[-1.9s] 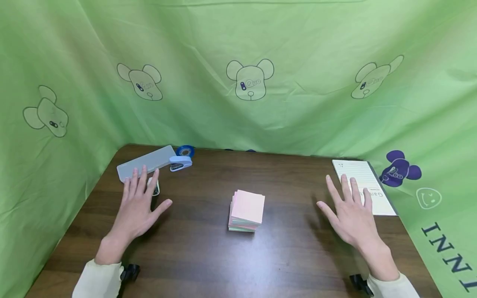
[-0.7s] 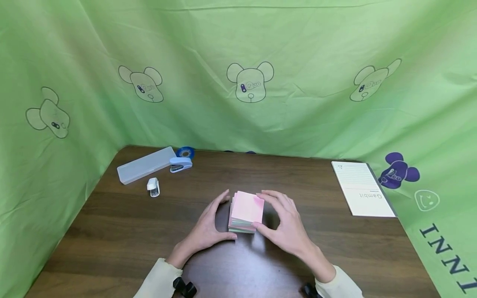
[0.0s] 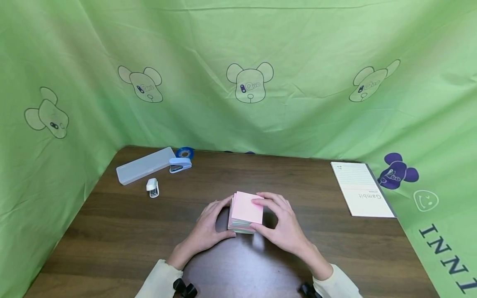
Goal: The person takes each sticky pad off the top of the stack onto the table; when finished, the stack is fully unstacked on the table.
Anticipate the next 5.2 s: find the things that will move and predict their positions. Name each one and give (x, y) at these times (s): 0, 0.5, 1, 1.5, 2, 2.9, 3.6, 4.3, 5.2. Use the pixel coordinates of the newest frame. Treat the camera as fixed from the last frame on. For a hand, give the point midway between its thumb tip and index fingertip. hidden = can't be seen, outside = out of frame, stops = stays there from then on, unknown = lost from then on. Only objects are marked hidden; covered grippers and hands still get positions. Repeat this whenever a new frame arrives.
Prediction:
pink sticky pad: (247, 208) (257, 201) (272, 180) (273, 178) (272, 170) stops
pink sticky pad: hidden (245, 208) (245, 208) (245, 208) (245, 208) (245, 208) (245, 208) (247, 209) (255, 202)
right hand: (255, 216) (265, 208) (280, 186) (278, 181) (279, 173) (279, 174) (270, 195) (252, 214) (262, 207)

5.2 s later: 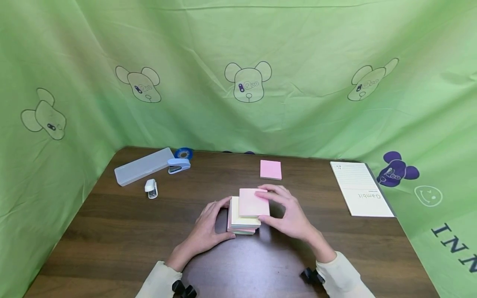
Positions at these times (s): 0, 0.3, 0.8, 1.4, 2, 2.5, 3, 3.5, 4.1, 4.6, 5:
pink sticky pad: (254, 202) (277, 186) (297, 181) (295, 171) stops
pale yellow sticky pad: (240, 215) (240, 215) (240, 215) (240, 215) (240, 215) (240, 215) (240, 215) (240, 215) (246, 208) (258, 203) (288, 193)
right hand: (261, 207) (285, 190) (304, 183) (302, 175) (302, 172) (298, 176) (278, 191) (258, 207) (251, 214) (263, 209) (293, 197)

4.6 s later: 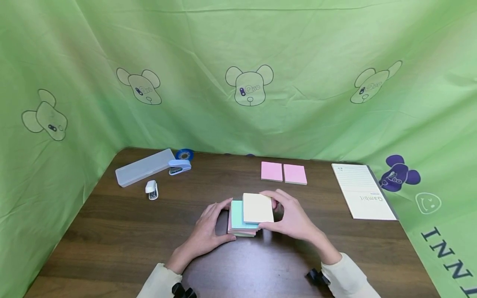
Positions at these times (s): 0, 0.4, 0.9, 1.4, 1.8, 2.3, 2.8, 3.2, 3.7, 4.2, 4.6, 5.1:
pale yellow sticky pad: (258, 208) (288, 198) (314, 188) (321, 185) (320, 182) (319, 176) stops
mint green sticky pad: (239, 215) (239, 215) (239, 215) (239, 215) (239, 215) (239, 215) (239, 215) (239, 215) (239, 215) (239, 215) (246, 215) (257, 204)
right hand: (263, 213) (294, 201) (320, 190) (328, 187) (328, 188) (326, 180) (329, 180) (320, 187) (287, 203) (257, 215) (252, 218) (263, 207)

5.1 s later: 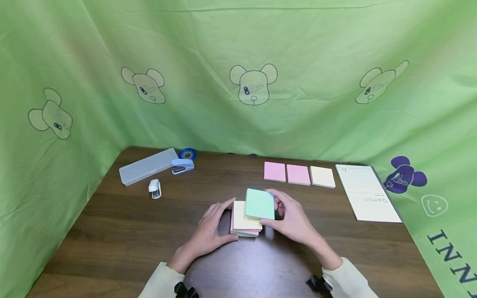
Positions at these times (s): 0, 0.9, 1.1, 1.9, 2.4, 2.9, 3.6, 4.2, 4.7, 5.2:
mint green sticky pad: (260, 204) (274, 200) (274, 199) (273, 195) stops
pale yellow sticky pad: (242, 218) (242, 218) (242, 218) (242, 218) (242, 218) (248, 217) (284, 205) (301, 200) stops
right hand: (266, 208) (280, 201) (281, 201) (280, 197) (258, 212) (255, 223) (292, 209) (310, 202) (309, 200) (299, 197)

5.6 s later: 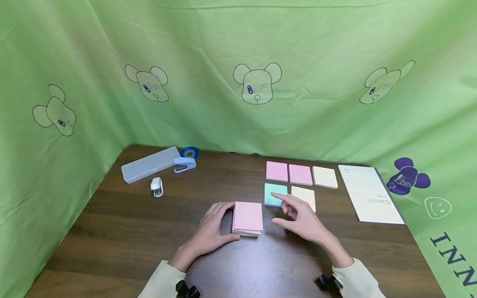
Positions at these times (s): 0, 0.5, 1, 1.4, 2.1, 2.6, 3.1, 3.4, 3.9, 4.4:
pink sticky pad: (248, 216) (249, 216) (255, 215) (282, 210) (330, 205) stops
right hand: (276, 209) (256, 220) (262, 219) (289, 214) (338, 207) (339, 207) (340, 207) (339, 206) (327, 201) (294, 211)

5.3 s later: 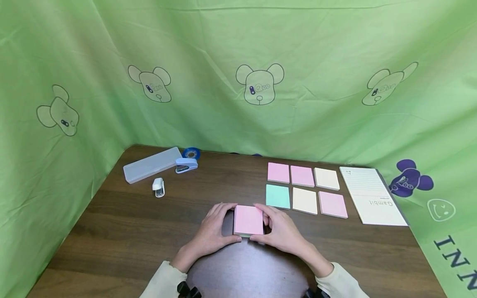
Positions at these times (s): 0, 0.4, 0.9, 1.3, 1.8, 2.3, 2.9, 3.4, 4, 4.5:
pink sticky pad: (249, 219) (259, 220) (281, 224) stops
mint green sticky pad: hidden (246, 220) (246, 220) (246, 220) (246, 220) (246, 220) (249, 220) (267, 221) (301, 225) (309, 230)
right hand: (256, 223) (265, 224) (287, 228) (285, 231) (281, 227) (261, 224) (258, 224) (275, 226) (309, 231) (318, 236)

